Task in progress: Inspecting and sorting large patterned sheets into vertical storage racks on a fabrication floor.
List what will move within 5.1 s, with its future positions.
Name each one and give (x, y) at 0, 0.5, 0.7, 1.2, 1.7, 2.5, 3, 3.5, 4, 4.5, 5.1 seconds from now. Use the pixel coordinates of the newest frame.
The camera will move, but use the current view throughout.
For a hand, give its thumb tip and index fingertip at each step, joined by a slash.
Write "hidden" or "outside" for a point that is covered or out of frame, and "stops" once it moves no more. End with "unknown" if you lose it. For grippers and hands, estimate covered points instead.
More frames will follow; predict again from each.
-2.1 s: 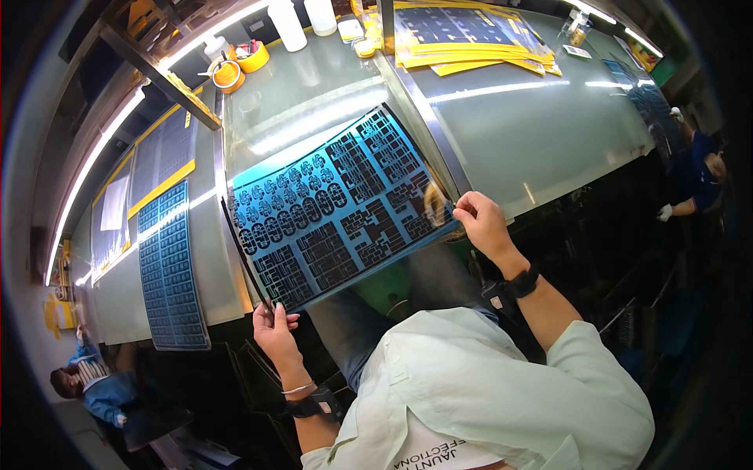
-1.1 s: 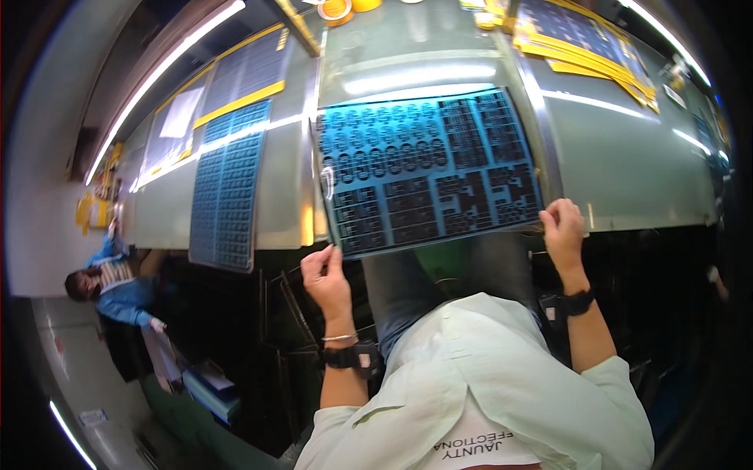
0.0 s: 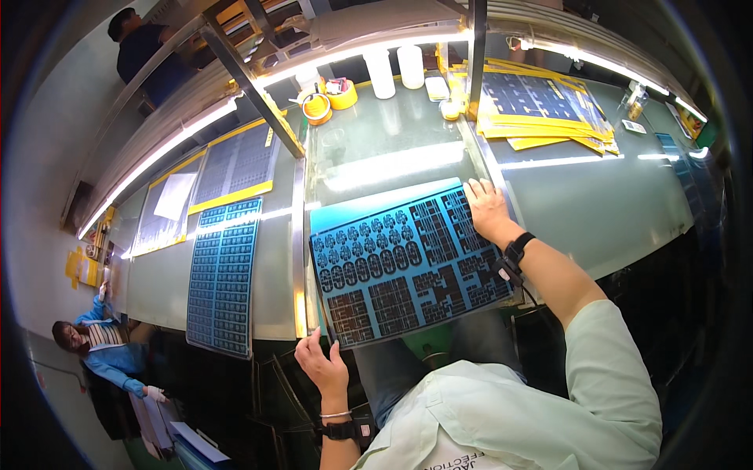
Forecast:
blue panel with oval and block circuit film: (409, 266) (409, 264) (406, 264) (403, 260) (410, 275) (499, 16) outside hidden hidden hidden hidden
left hand: (334, 347)/(318, 335) (337, 250)/(313, 235) (334, 249)/(314, 232) (331, 251)/(305, 235) (333, 340)/(334, 347) (330, 249)/(358, 225) (359, 348)/(370, 352) (352, 317)/(369, 327) (370, 305)/(383, 318) (251, 358)/(267, 357) (254, 338)/(264, 341)
right hand: (475, 204)/(467, 182) (475, 208)/(467, 183) (475, 206)/(468, 182) (515, 305)/(509, 281) (515, 308)/(514, 301) (604, 191)/(585, 167) outside (544, 183)/(533, 187) (507, 296)/(502, 305) (480, 316)/(476, 319) (457, 333)/(455, 330)

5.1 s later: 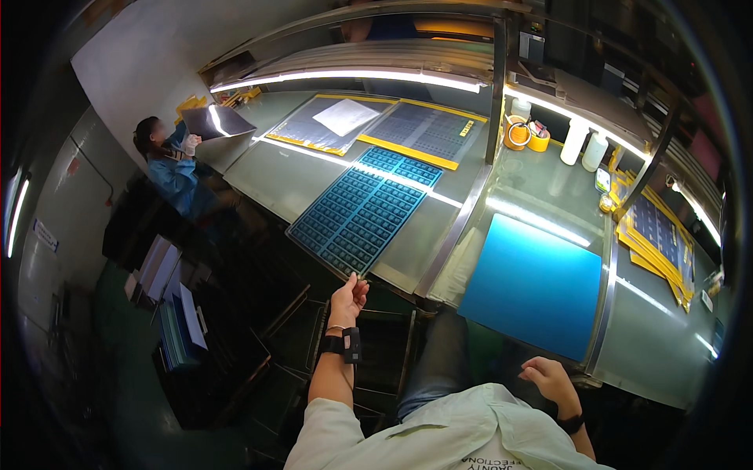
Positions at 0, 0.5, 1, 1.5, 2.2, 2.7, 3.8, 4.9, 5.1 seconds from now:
blue panel with black grid film: (365, 209) (366, 212) (367, 214) (397, 237) (517, 282) (515, 272) stops
copper panel with blue grid lines: hidden hidden hidden (323, 219) (364, 213) (376, 228) (389, 225) (387, 291) (387, 287)
blue panel with black grid film: hidden hidden hidden hidden hidden hidden (323, 239) (388, 175) (388, 175)
left hand: (352, 273)/(359, 281) (358, 277)/(366, 283) (371, 281)/(377, 286) (441, 345)/(442, 345) (368, 282)/(375, 289) (406, 305)/(411, 314) (357, 308)/(373, 316) (287, 283)/(342, 282) (282, 284)/(340, 282)
right hand: (529, 371)/(526, 369) (523, 366)/(520, 364) (508, 359)/(506, 357) (442, 275)/(436, 268) (551, 335)/(548, 330) (452, 296)/(446, 304) (445, 284)/(440, 274) (488, 347)/(477, 332) (488, 346)/(476, 331)

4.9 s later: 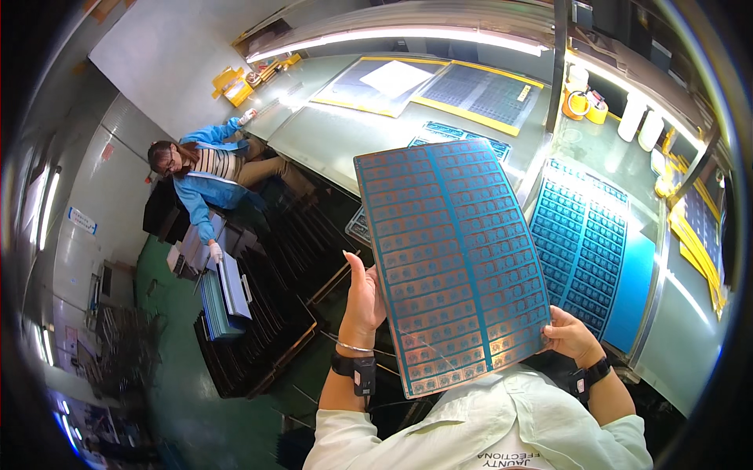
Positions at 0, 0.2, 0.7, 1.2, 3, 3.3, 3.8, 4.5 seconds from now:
copper panel with blue grid lines: (456, 263) (457, 260) (451, 260) (439, 244) (396, 322) (391, 313) (379, 322) (379, 317)
left hand: (345, 253)/(403, 251) (339, 254)/(400, 251) (338, 249)/(382, 244) (348, 253)/(364, 247) unknown
right hand: (546, 327)/(535, 310) (546, 326)/(534, 309) (545, 314)/(531, 296) (535, 309)/(524, 289) (526, 357)/(514, 340) (518, 350)/(506, 327) stops

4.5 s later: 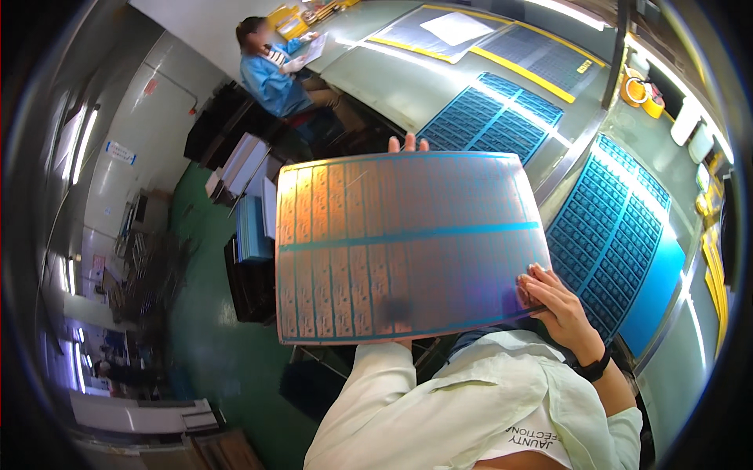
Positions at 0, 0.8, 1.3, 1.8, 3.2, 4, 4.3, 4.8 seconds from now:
blue panel with black grid film: (605, 235) (605, 235) (605, 235) (605, 235) (614, 240) (644, 245) (656, 242) (627, 225)
copper panel with blue grid lines: (409, 242) (405, 244) (404, 239) (528, 122) (531, 147) (504, 134) (421, 112) (317, 146)
left hand: (327, 228)/(342, 190) (342, 186)/(360, 148) (343, 178)/(361, 147) (297, 170)/(328, 161) (423, 196)/(429, 200) (409, 181)/(412, 185) (350, 193)/(358, 190) (298, 247)/(302, 240)
right hand: (537, 311)/(528, 283) (529, 311)/(518, 292) (529, 311)/(517, 292) (511, 258)/(500, 239) (568, 309)/(546, 304) (617, 347)/(613, 341) (624, 351)/(628, 336) (619, 339)/(620, 332)

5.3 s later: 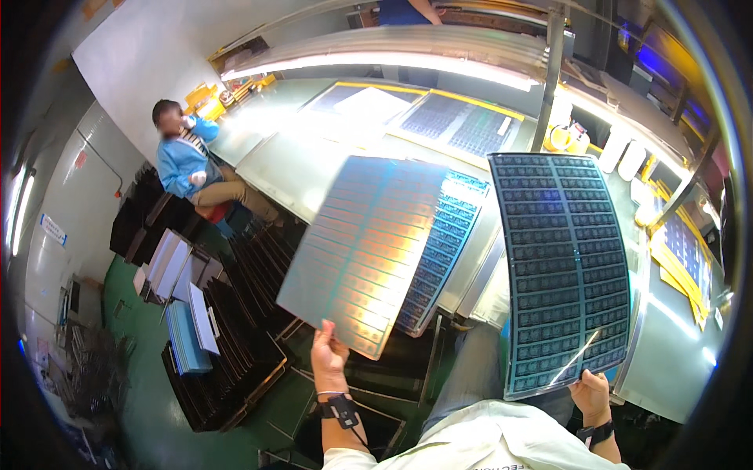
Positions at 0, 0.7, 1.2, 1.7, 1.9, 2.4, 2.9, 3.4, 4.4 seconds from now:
blue panel with black grid film: (567, 270) (500, 226) (472, 225) (447, 223) hidden hidden hidden hidden hidden
copper panel with blue grid lines: (365, 249) (383, 261) (243, 293) (351, 224) (423, 221) (425, 203) (446, 227) stops
blue panel with black grid film: (447, 241) (359, 216) (275, 194) hidden hidden hidden hidden hidden hidden
clear film with rows of small black patterns: hidden hidden hidden hidden hidden hidden hidden (710, 317) (673, 375)
plain blue panel: hidden hidden hidden hidden hidden (726, 205) (726, 217) (707, 316) (667, 375)
left hand: (324, 323)/(329, 318) (380, 296)/(386, 290) (236, 380)/(245, 375) (319, 305)/(334, 299) (383, 282)/(388, 274) (383, 281)/(386, 303) (480, 220)/(465, 218) (607, 303)/(603, 294) (564, 358)/(575, 329)
right hand: (586, 371)/(582, 359) (552, 302)/(539, 293) (482, 294)/(473, 289) (407, 328)/(395, 328) (580, 296)/(566, 290) (722, 216)/(711, 215) (714, 241)/(713, 234) (680, 369)/(680, 360) (620, 429)/(631, 425)

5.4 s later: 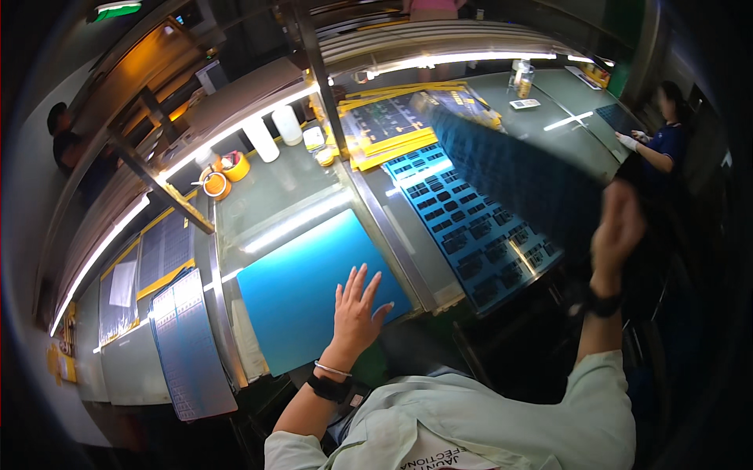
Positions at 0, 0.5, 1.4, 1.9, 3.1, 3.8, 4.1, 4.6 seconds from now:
clear film with rows of small black patterns: (524, 182) (483, 245) (488, 198) (406, 228) (313, 285) (303, 290) stops
plain blue panel: (524, 182) (481, 246) (475, 245) (470, 235) stops
left hand: (389, 307)/(381, 275) (459, 282)/(452, 250) (473, 302)/(468, 263) (348, 234)/(374, 230) (252, 325)/(258, 322) (246, 285)/(243, 290) (251, 284)/(236, 272) (249, 287)/(246, 269)
right hand: (605, 196)/(607, 187) (558, 258)/(566, 249) (529, 227)/(529, 229) (518, 274)/(516, 262) (416, 307)/(423, 306) (417, 307)/(424, 307) (420, 306)/(427, 305) (389, 273)/(376, 253)

